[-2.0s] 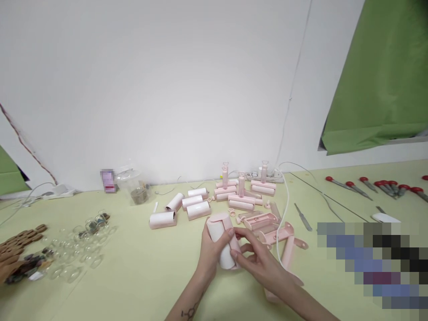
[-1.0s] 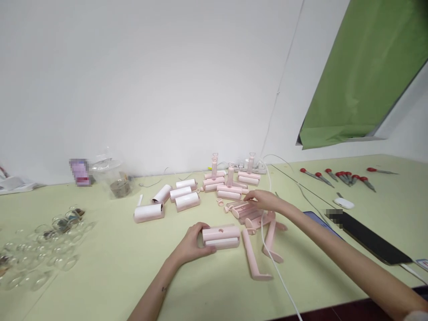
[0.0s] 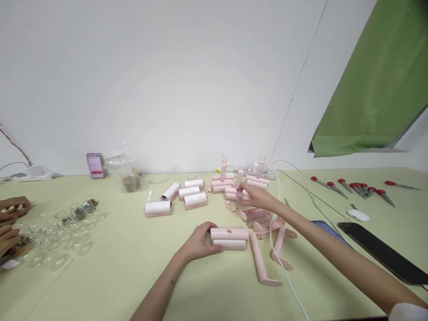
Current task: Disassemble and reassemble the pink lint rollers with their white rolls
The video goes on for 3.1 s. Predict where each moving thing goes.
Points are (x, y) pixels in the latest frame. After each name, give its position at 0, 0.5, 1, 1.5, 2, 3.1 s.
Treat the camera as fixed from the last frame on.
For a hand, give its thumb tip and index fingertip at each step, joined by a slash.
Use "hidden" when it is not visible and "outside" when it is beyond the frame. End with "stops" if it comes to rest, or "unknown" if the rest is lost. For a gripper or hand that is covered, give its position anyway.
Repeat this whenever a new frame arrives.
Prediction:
pink lint roller head with white roll: (229, 238) (229, 238) (230, 239) (222, 241) (223, 245) (222, 245)
translucent pink roller handle: (239, 191) (233, 221) (231, 224) (223, 224) (222, 222) (223, 228)
left hand: (221, 250)/(218, 230) (222, 250)/(219, 229) (222, 249)/(218, 230) (213, 254)/(208, 220) (239, 219)/(227, 228) (229, 227)/(228, 225)
right hand: (239, 200)/(237, 194) (238, 221)/(231, 212) (234, 226)/(232, 223) (235, 200)/(230, 196) (220, 200)/(219, 197) (226, 211)/(218, 211)

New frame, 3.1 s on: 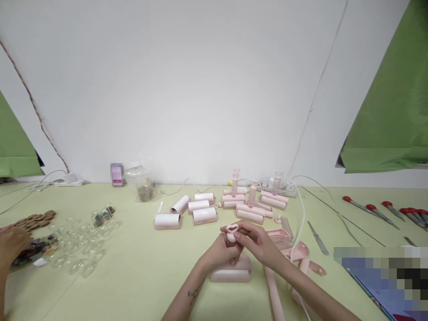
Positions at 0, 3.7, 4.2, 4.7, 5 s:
pink lint roller head with white roll: (231, 270) (242, 249) (329, 206) (325, 215) (325, 215)
translucent pink roller handle: (233, 250) (250, 230) (335, 192) (329, 198) (329, 198)
pink heart-shaped handle cap: (232, 231) (263, 213) (338, 182) (333, 184) (333, 184)
left hand: (239, 250)/(238, 248) (218, 228)/(217, 219) unknown
right hand: (234, 232)/(226, 231) (259, 220)/(254, 216) (329, 183)/(335, 184) (323, 192)/(335, 179) (272, 225)/(268, 215)

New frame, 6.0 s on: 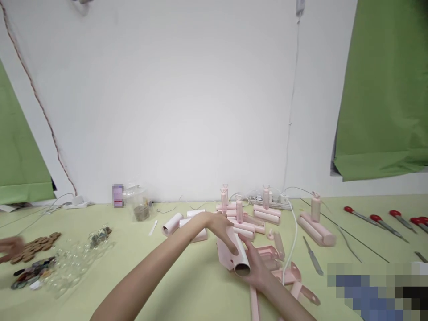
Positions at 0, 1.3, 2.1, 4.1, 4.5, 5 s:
white lint roll: (237, 251) (232, 277) (208, 250) (221, 262) (176, 270) (171, 255)
translucent pink roller cover: (225, 254) (183, 258) stops
left hand: (233, 255)/(236, 229) (212, 250)/(220, 244) (204, 251)/(202, 237) (200, 255)/(198, 241) (183, 242)/(194, 243) (173, 238)/(178, 238)

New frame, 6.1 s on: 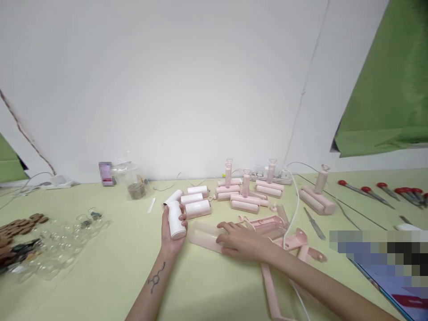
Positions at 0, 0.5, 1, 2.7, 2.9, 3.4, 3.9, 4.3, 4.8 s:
white lint roll: (176, 219) (179, 222) (181, 222) (222, 226) (219, 228) (223, 256) (221, 269) (223, 267) (220, 235)
pink roller frame: (265, 225) (268, 225) (264, 229) (234, 236) (230, 239) (238, 266) (237, 281) (238, 279) (232, 237)
left hand: (170, 208)/(179, 200) (174, 210)/(181, 203) (177, 208)/(183, 205) (216, 206)/(215, 203) (222, 209)/(214, 203) (239, 283)/(234, 243) (235, 297)/(235, 257) (234, 295)/(237, 255) (233, 229)/(223, 215)
right hand: (225, 250)/(215, 242) (251, 214)/(245, 213) (250, 225)/(252, 223) (222, 196)/(221, 200) (222, 199)/(219, 202) (245, 260)/(241, 252) (250, 266)/(241, 268) (251, 270)/(251, 268) (232, 228)/(223, 207)

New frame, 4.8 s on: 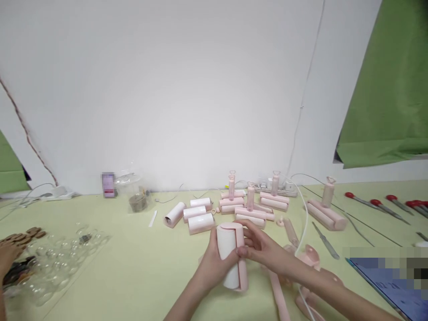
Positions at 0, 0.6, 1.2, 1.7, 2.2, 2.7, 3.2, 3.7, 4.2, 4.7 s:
white lint roll: (229, 255) (243, 238) (237, 272) (232, 287) (237, 275) (234, 275) (236, 277) (237, 278) (236, 289) (235, 283)
translucent pink roller cover: (203, 262) (217, 265) (231, 293) (234, 296) (236, 280) (233, 279) (235, 281) (236, 281) (238, 292) (238, 288)
pink roller frame: (241, 257) (254, 237) (239, 260) (230, 275) (236, 263) (233, 262) (235, 265) (234, 269) (232, 281) (230, 273)
translucent pink roller handle: (254, 245) (254, 245) (254, 245) (254, 245) (259, 235) (238, 252) (235, 251) (231, 250) stops
left hand: (243, 248)/(231, 232) (215, 257)/(210, 231) (215, 307)/(221, 262) (222, 296)/(223, 266) (222, 282)/(222, 256) (222, 283)/(222, 259) (221, 283)/(223, 259) (225, 288)/(218, 269) (239, 303)/(223, 285) (226, 302)/(216, 277)
right hand: (242, 248)/(230, 223) (251, 221)/(241, 211) (229, 249)/(224, 239) (228, 270)/(220, 257) (256, 241)/(259, 240) (248, 254)/(241, 251) (245, 246)/(242, 250) (232, 255)/(243, 251) (236, 256)/(240, 262) (228, 233)/(222, 224)

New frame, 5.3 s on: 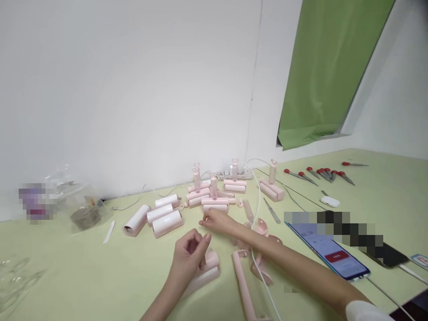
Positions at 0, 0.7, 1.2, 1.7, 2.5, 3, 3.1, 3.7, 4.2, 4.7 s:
white lint roll: (203, 278) (206, 279) (203, 283) (206, 282) (205, 286) (202, 285) (202, 280) (127, 213) (140, 222) (140, 222)
translucent pink roller cover: (204, 283) (207, 285) (204, 289) (208, 288) (206, 292) (203, 292) (203, 285) (129, 217) (142, 226) (142, 226)
pink roller frame: (207, 263) (208, 267) (206, 271) (207, 270) (207, 274) (200, 276) (200, 267) (124, 206) (139, 216) (139, 216)
translucent pink roller handle: (199, 251) (198, 248) (198, 252) (196, 253) (196, 260) (196, 258) (197, 252) (125, 192) (134, 202) (134, 202)
pink heart-shaped handle cap: (203, 221) (192, 227) (190, 234) (193, 232) (192, 238) (193, 236) (195, 229) (125, 177) (130, 188) (130, 188)
white lint roll in pink cover: (136, 220) (136, 220) (136, 220) (136, 220) (136, 220) (136, 220) (136, 220) (133, 257) (158, 258) (227, 230)
left hand: (212, 232)/(204, 242) (204, 249)/(200, 253) (207, 254)/(198, 251) (195, 235)/(196, 240) (185, 235)/(194, 251) (193, 255)/(197, 247) (163, 237)/(173, 232) (131, 268)/(116, 261) (143, 255)/(140, 246) (231, 203)/(222, 212)
right hand: (202, 222)/(204, 223) (187, 236)/(188, 236) (183, 239)/(187, 241) (178, 237)/(167, 249) (187, 249)/(157, 248) (187, 258)/(186, 244) (189, 244)/(191, 239) (118, 180)/(119, 175) (157, 209)/(154, 208) (234, 214)/(218, 229)

